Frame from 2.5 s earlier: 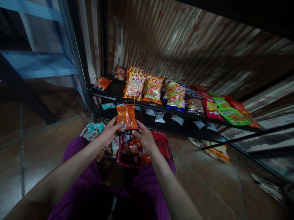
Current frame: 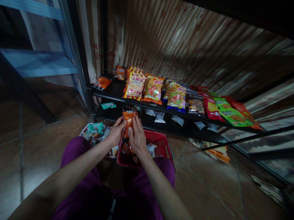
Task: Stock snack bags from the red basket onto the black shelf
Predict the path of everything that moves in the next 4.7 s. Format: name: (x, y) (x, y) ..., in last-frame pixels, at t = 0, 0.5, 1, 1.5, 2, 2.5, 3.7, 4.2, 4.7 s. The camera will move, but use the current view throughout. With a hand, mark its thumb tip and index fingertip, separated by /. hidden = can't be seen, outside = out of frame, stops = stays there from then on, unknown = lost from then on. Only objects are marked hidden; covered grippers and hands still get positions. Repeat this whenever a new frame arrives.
orange snack bag: (129, 122) (130, 124) (131, 120) (133, 119) (133, 115) (133, 113) (119, 73) stops
left hand: (128, 121)/(126, 116) (125, 121)/(127, 118) (127, 126)/(125, 117) (126, 124)/(126, 121) (126, 120)/(125, 116) (124, 120)/(125, 115) (112, 81)/(112, 76) (114, 77)/(116, 72) (115, 78)/(116, 75)
right hand: (130, 128)/(133, 117) (123, 133)/(133, 119) (130, 129)/(132, 121) (138, 122)/(136, 120) (133, 126)/(137, 114) (136, 123)/(137, 116) (120, 85)/(122, 76) (120, 81)/(124, 74) (119, 82)/(124, 77)

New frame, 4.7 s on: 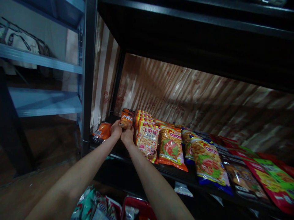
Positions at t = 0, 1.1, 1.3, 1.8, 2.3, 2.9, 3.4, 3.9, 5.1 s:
orange snack bag: (127, 119) (126, 123) (126, 123) (126, 122) (126, 123) stops
orange snack bag: (103, 131) (103, 131) (103, 131) (103, 131) (103, 131) (107, 124) (129, 155) (149, 201) outside
left hand: (119, 124)/(121, 120) (121, 126)/(122, 122) (121, 127)/(122, 122) (121, 127)/(124, 122) (118, 128)/(118, 124) (109, 130)/(107, 119) (120, 161)/(127, 150) (146, 169)/(143, 164) (160, 195)/(150, 190)
right hand: (124, 131)/(130, 124) (125, 132)/(129, 126) (125, 133)/(129, 127) (125, 133)/(129, 127) (122, 137)/(126, 127) (126, 138)/(127, 131) (140, 143)/(139, 142) (159, 185)/(156, 172) (186, 201)/(189, 204)

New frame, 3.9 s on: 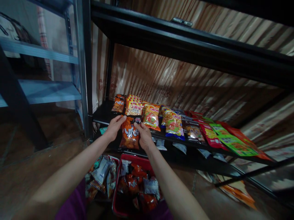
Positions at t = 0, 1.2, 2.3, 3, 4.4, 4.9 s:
orange snack bag: (130, 133) (137, 148) (142, 140) (137, 131) (139, 134) (135, 130)
left hand: (128, 117)/(128, 118) (133, 124)/(130, 126) (141, 151)/(134, 131) (138, 143)/(127, 127) (134, 142)/(134, 132) (130, 146)/(134, 133)
right hand: (134, 123)/(135, 122) (147, 128)/(148, 130) (150, 126)/(146, 128) (142, 137)/(141, 133) (136, 145)/(141, 147) (143, 143)/(146, 143)

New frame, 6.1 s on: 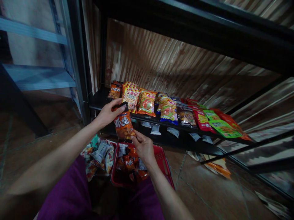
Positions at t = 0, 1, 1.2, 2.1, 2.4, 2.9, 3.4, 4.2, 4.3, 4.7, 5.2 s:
orange snack bag: (123, 124) (128, 124) (127, 124) (127, 138) (126, 139) (128, 135) (128, 132) (126, 127) (127, 127) (130, 125) (129, 126)
left hand: (125, 110)/(124, 100) (123, 118)/(124, 115) (125, 122)/(122, 115) (124, 122)/(126, 122) (125, 119)/(123, 121) (126, 126)/(127, 124) (126, 131)/(126, 127) (123, 130)/(123, 126) (123, 130)/(123, 127) (122, 135)/(123, 127) (123, 137)/(124, 129)
right hand: (131, 136)/(130, 129) (129, 140)/(125, 133) (120, 148)/(118, 139) (135, 118)/(136, 122) (136, 118)/(136, 121) (137, 115)/(138, 118) (138, 114)/(138, 119) (133, 124)/(134, 123) (133, 123)/(135, 122) (135, 123)/(137, 123) (136, 122)/(136, 123)

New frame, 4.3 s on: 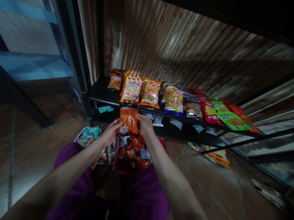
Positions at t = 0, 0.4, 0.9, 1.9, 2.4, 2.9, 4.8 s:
left hand: (124, 123)/(125, 119) (123, 128)/(124, 119) (125, 130)/(125, 122) (121, 126)/(119, 120) (118, 121)/(120, 120) (118, 117)/(122, 117) (120, 117)/(123, 115)
right hand: (135, 115)/(137, 115) (138, 115)/(139, 115) (138, 114)/(138, 115) (133, 126)/(138, 123) (134, 127)/(138, 124) (133, 129)/(137, 124) (124, 129)/(127, 119)

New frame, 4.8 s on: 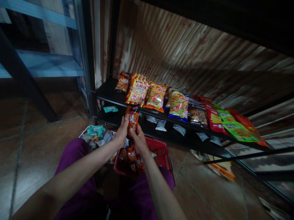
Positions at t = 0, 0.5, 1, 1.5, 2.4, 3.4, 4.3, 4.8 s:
orange snack bag: (133, 121) (132, 117) (122, 101) (120, 84) (122, 84) stops
left hand: (127, 117)/(129, 115) (127, 118)/(126, 113) (118, 109)/(116, 104) (116, 92)/(114, 87) (118, 91)/(118, 88) stops
right hand: (130, 128)/(133, 120) (132, 122)/(131, 120) (125, 104)/(123, 104) (121, 92)/(127, 83) (121, 92)/(127, 84) (120, 92)/(126, 86) (121, 92)/(126, 87) (124, 92)/(128, 86)

